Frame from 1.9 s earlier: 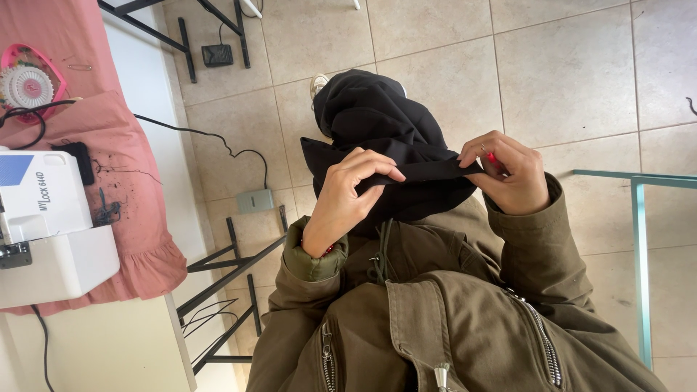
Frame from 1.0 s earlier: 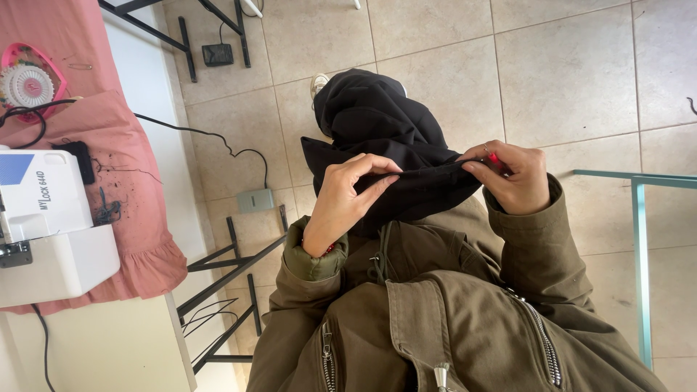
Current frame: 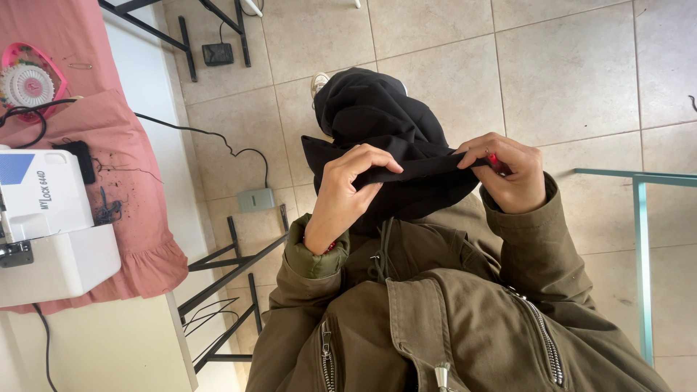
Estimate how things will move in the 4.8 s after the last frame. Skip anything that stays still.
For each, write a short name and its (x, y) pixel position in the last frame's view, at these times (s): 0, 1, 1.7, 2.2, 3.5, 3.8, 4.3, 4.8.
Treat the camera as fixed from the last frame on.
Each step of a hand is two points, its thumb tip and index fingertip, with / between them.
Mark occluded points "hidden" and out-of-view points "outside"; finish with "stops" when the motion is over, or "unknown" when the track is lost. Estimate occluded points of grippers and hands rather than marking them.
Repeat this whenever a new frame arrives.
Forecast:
black fabric garment: (388, 146) (386, 141) (380, 129) (378, 138) (383, 146) (378, 147) stops
red seam ripper: (493, 159) (486, 170) (468, 172) (461, 174) (505, 143) (492, 166) (419, 181) (466, 166)
left hand: (381, 185)/(392, 169) (389, 178)/(406, 171) (412, 179)/(411, 148) (425, 179)/(431, 175) (316, 163)/(308, 132) (312, 170)/(308, 120) (339, 170)/(339, 119) (358, 164)/(368, 125)
right hand: (479, 166)/(468, 163) (467, 168)/(453, 169) (457, 168)/(443, 168) (445, 170)/(436, 174) (498, 153)/(483, 150) (470, 193)/(466, 180) (408, 179)/(413, 170) (432, 176)/(443, 162)

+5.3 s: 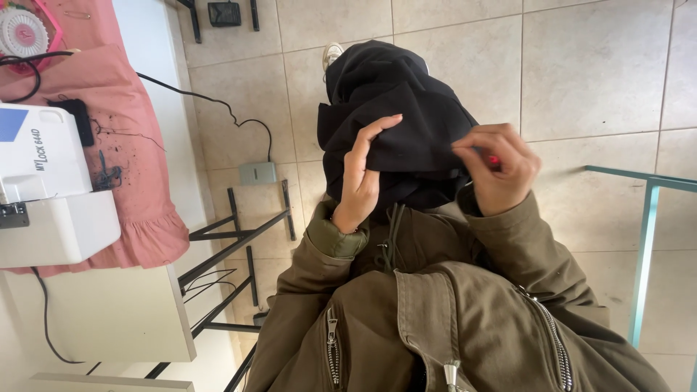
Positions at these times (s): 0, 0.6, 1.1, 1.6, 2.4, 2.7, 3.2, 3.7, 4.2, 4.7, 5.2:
black fabric garment: (399, 131) (404, 129) (403, 128) (406, 132) (403, 122) (410, 118) stops
red seam ripper: (493, 160) (497, 175) (514, 169) (541, 144) (529, 133) (464, 170) (471, 163) (473, 163) (473, 164) (471, 172) (469, 175)
left hand: (374, 163)/(397, 118) (377, 154)/(392, 121) (373, 152)/(374, 134) (391, 168)/(394, 175) (403, 162)/(402, 150) (407, 172)/(413, 156) (413, 173)/(411, 168) (413, 165)/(398, 177) (422, 182)/(415, 164) (412, 172)/(416, 152) (392, 169)/(414, 160)
right hand: (457, 144)/(461, 146) (453, 174)/(473, 144) (498, 144)/(504, 147) (518, 134)/(515, 132) (499, 129)/(502, 120) (442, 172)/(439, 145) (452, 160)/(447, 152) (442, 183)/(453, 161) (444, 181)/(450, 164) (454, 168)/(449, 156) (472, 170)/(449, 165)

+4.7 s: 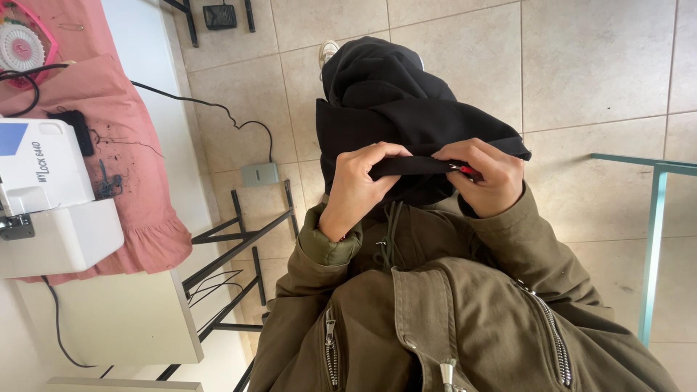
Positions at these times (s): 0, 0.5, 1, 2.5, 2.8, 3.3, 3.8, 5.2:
red seam ripper: (465, 170) (464, 173) (470, 172) (469, 169) (470, 169) (479, 166) (479, 168) (477, 163)
left hand: (406, 173)/(408, 153) (386, 171)/(406, 161) (381, 172)/(400, 165) (404, 176)/(402, 165) (406, 179)/(397, 173) (379, 173)/(378, 172) (383, 181)/(412, 164) (409, 188)/(408, 157)
right hand: (448, 167)/(442, 155) (467, 168)/(443, 164) (472, 169)/(444, 160) (443, 165)/(436, 147) (444, 166)/(437, 147) (449, 161)/(444, 143) (448, 165)/(443, 147) (453, 161)/(446, 154)

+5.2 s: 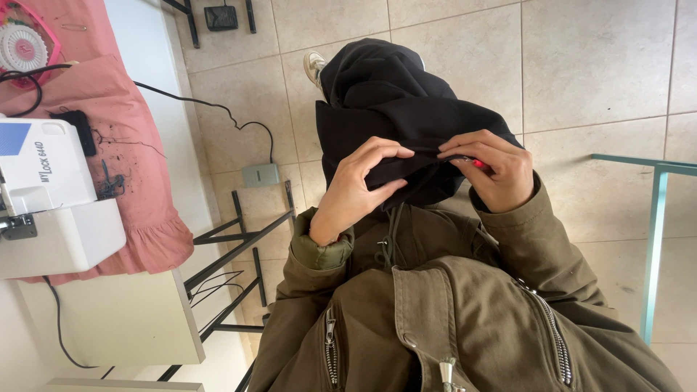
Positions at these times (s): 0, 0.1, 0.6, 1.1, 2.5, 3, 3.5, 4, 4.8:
red seam ripper: (477, 162) (479, 162) (477, 158) (485, 181) (498, 146) (494, 143) (494, 143) (497, 139) (445, 157)
left hand: (410, 188)/(409, 157) (408, 181)/(405, 158) (397, 159)/(399, 161) (394, 158)/(400, 159) (400, 170)/(407, 152) (400, 171)/(406, 153) (398, 173)/(406, 154) (403, 183)/(411, 156) (403, 179)/(410, 150)
right hand: (454, 161)/(446, 154) (453, 159)/(450, 154) (440, 175)/(454, 142) (462, 173)/(445, 168) (474, 141)/(471, 133) (475, 137)/(472, 136) (475, 137)/(472, 136) (474, 136)/(477, 132) (456, 164)/(453, 147)

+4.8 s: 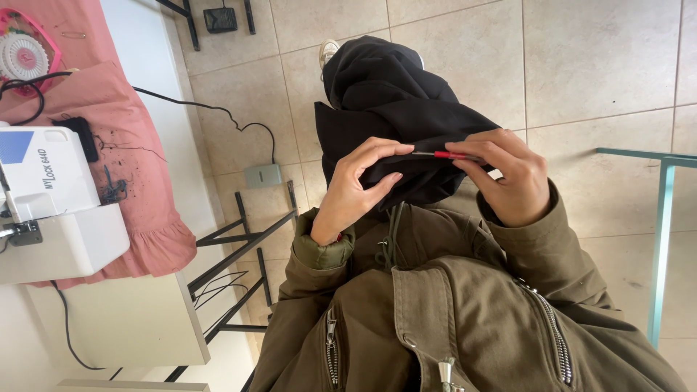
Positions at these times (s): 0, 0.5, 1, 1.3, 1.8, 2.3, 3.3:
red seam ripper: (444, 155) (442, 163) (489, 148) (482, 160) (490, 157) (476, 179) (490, 172)
left hand: (402, 177)/(408, 148) (403, 178)/(409, 149) (401, 176)/(408, 147) (400, 178)/(405, 149) (407, 188)/(415, 164) (412, 188)/(423, 183) (426, 175)/(417, 168)
right hand: (456, 162)/(452, 144) (455, 167)/(457, 154) (481, 155)/(498, 141) (451, 163)/(467, 143) (456, 160)/(467, 143) (442, 187)/(440, 165) (459, 152)/(464, 144)

